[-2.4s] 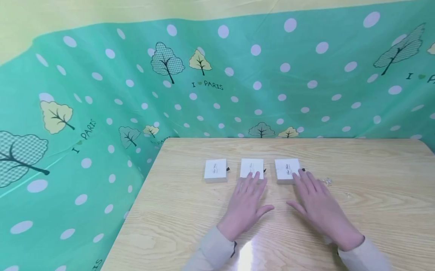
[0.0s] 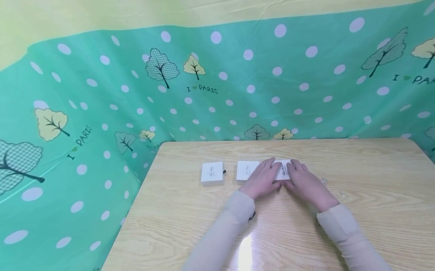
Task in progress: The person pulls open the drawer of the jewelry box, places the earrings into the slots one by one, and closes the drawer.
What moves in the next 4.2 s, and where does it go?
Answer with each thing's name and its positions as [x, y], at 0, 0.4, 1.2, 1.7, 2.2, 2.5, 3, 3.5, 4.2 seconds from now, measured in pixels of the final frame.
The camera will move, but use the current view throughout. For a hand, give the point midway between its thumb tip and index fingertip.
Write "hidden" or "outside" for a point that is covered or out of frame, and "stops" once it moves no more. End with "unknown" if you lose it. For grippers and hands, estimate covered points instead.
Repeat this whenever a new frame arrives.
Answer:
white jewelry box with drawer: [283, 171] [282, 171] [282, 175] [281, 181] [279, 188] [277, 190] [274, 193] [273, 197] [273, 199]
left hand: [280, 174] [281, 174] [281, 178] [280, 185] [277, 191] [276, 193] [273, 198] [270, 202] [267, 203]
right hand: [285, 173] [284, 174] [284, 177] [284, 184] [281, 191] [279, 193] [277, 197] [274, 201] [282, 196]

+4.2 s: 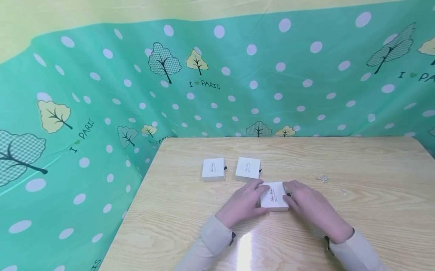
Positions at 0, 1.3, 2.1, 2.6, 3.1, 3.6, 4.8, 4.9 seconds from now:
right hand: [283, 193] [284, 200] [288, 203] [292, 202] [296, 202] [294, 203] stops

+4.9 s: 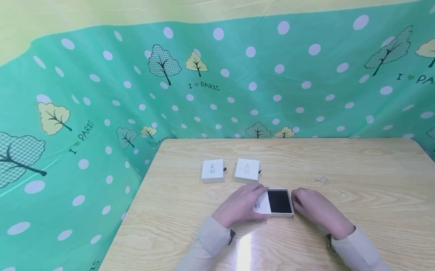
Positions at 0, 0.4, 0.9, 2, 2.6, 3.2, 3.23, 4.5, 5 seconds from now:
right hand: [292, 206] [293, 203] [298, 189] [318, 178] [320, 182] [322, 181] [322, 181] [319, 178] [318, 175]

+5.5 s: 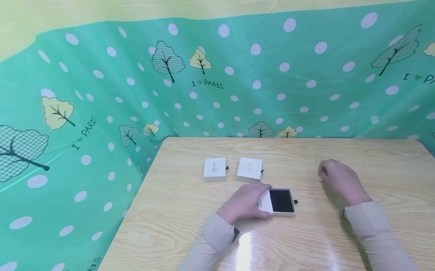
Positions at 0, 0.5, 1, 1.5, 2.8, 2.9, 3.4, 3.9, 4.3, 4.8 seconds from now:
small silver earring: [321, 179] [320, 178] [320, 172] [317, 172] [303, 181] [302, 181] [295, 182] [290, 186] [285, 186] [283, 190]
right hand: [321, 175] [319, 175] [318, 170] [315, 174] [303, 182] [301, 182] [295, 184] [287, 185] [284, 186] [281, 191]

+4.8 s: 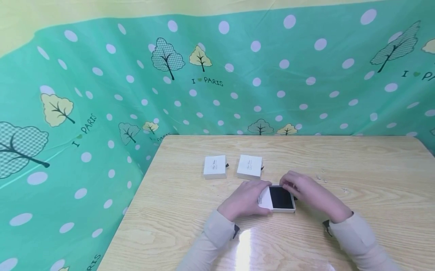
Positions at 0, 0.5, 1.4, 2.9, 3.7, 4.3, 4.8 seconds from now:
right hand: [281, 188] [280, 195] [282, 198] [281, 194] [299, 182] [310, 181] [319, 178]

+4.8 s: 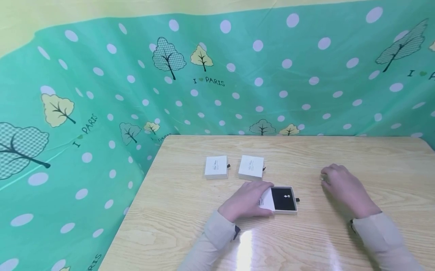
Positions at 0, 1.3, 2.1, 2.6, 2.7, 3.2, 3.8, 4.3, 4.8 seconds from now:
small silver earring: hidden [322, 178] [323, 179] [322, 179] [322, 178] [320, 178] [310, 183] [302, 186] [295, 189]
right hand: [322, 179] [324, 182] [326, 182] [323, 180] [323, 179] [316, 180] [308, 184] [300, 186] [292, 191]

